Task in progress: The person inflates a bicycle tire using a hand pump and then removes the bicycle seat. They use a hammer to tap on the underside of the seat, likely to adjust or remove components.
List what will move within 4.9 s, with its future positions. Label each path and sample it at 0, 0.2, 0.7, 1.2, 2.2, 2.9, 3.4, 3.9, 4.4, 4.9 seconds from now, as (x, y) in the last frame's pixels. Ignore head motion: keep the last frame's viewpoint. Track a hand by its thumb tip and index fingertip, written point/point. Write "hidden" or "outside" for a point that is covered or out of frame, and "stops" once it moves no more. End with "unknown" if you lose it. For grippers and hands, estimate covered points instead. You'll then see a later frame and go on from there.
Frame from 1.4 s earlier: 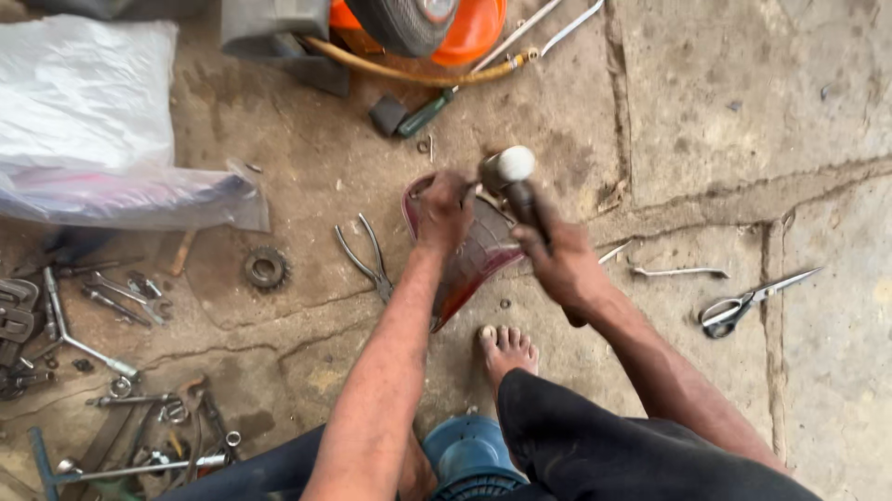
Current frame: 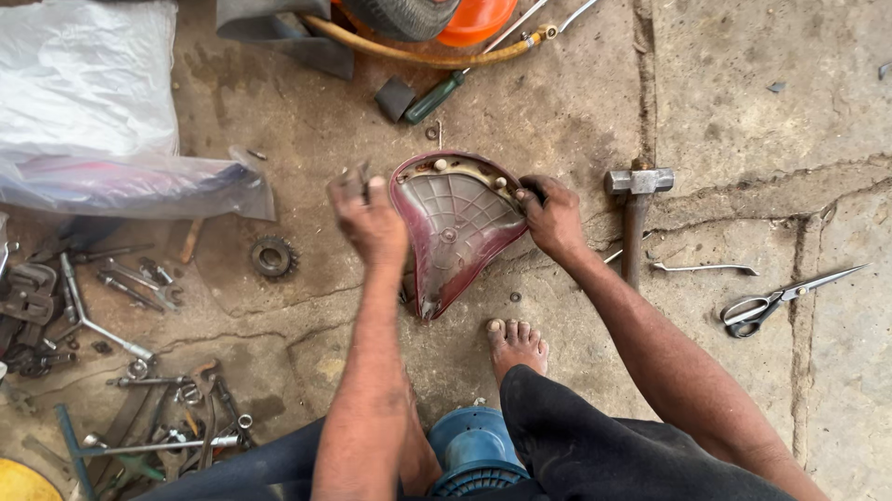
sledge hammer with wooden handle: (637, 209) (637, 209) (637, 209) (637, 209) (637, 209) (638, 204) (587, 195) (558, 219) (564, 218) (582, 193)
thin metal punch rod: (367, 181) (451, 176) (480, 159) (490, 136) hidden (462, 189) (487, 178) (486, 175) (465, 174) (456, 177)
left hand: (384, 178)/(378, 167) (462, 162)/(458, 156) (465, 171)/(460, 162) (492, 143)/(475, 135) (467, 165)/(458, 159) (476, 171)/(472, 163) (487, 168)/(494, 148) (491, 174)/(499, 145) (479, 163)/(470, 156) (476, 165)/(469, 160)
right hand: (518, 186)/(515, 178) (515, 188)/(510, 178) (568, 208)/(575, 192) (529, 216)/(527, 210) (511, 204)/(510, 206) (600, 228)/(627, 195) (585, 235)/(599, 208) (535, 235)/(544, 213) (554, 247)/(567, 236) (573, 230)/(593, 187)

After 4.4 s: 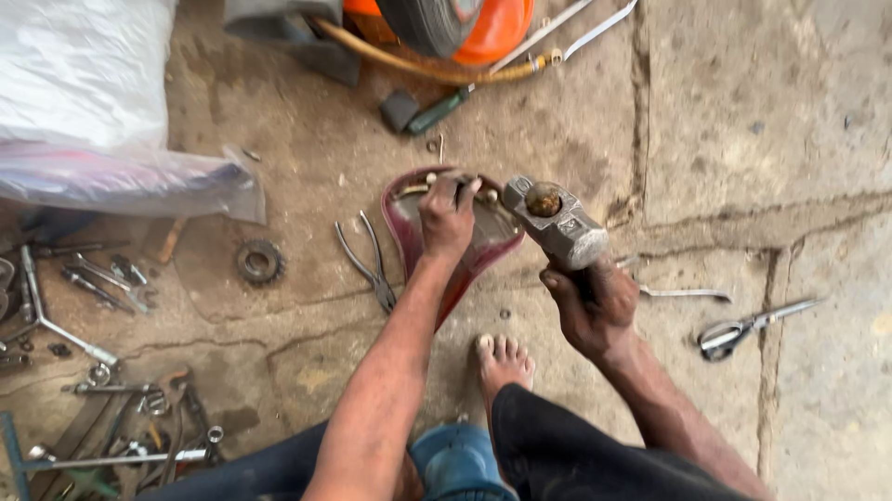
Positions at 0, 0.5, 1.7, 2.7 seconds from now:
sledge hammer with wooden handle: (563, 241) (578, 217) (569, 215) (566, 231)
thin metal punch rod: (461, 189) (453, 192) (471, 195) (480, 197)
left hand: (476, 180)/(467, 172) (473, 181)/(467, 177) (485, 184)/(485, 171) (482, 201)/(484, 186)
right hand: (551, 268)/(563, 259) (567, 252)/(587, 211) (556, 253)/(581, 207) (547, 266)/(560, 259)

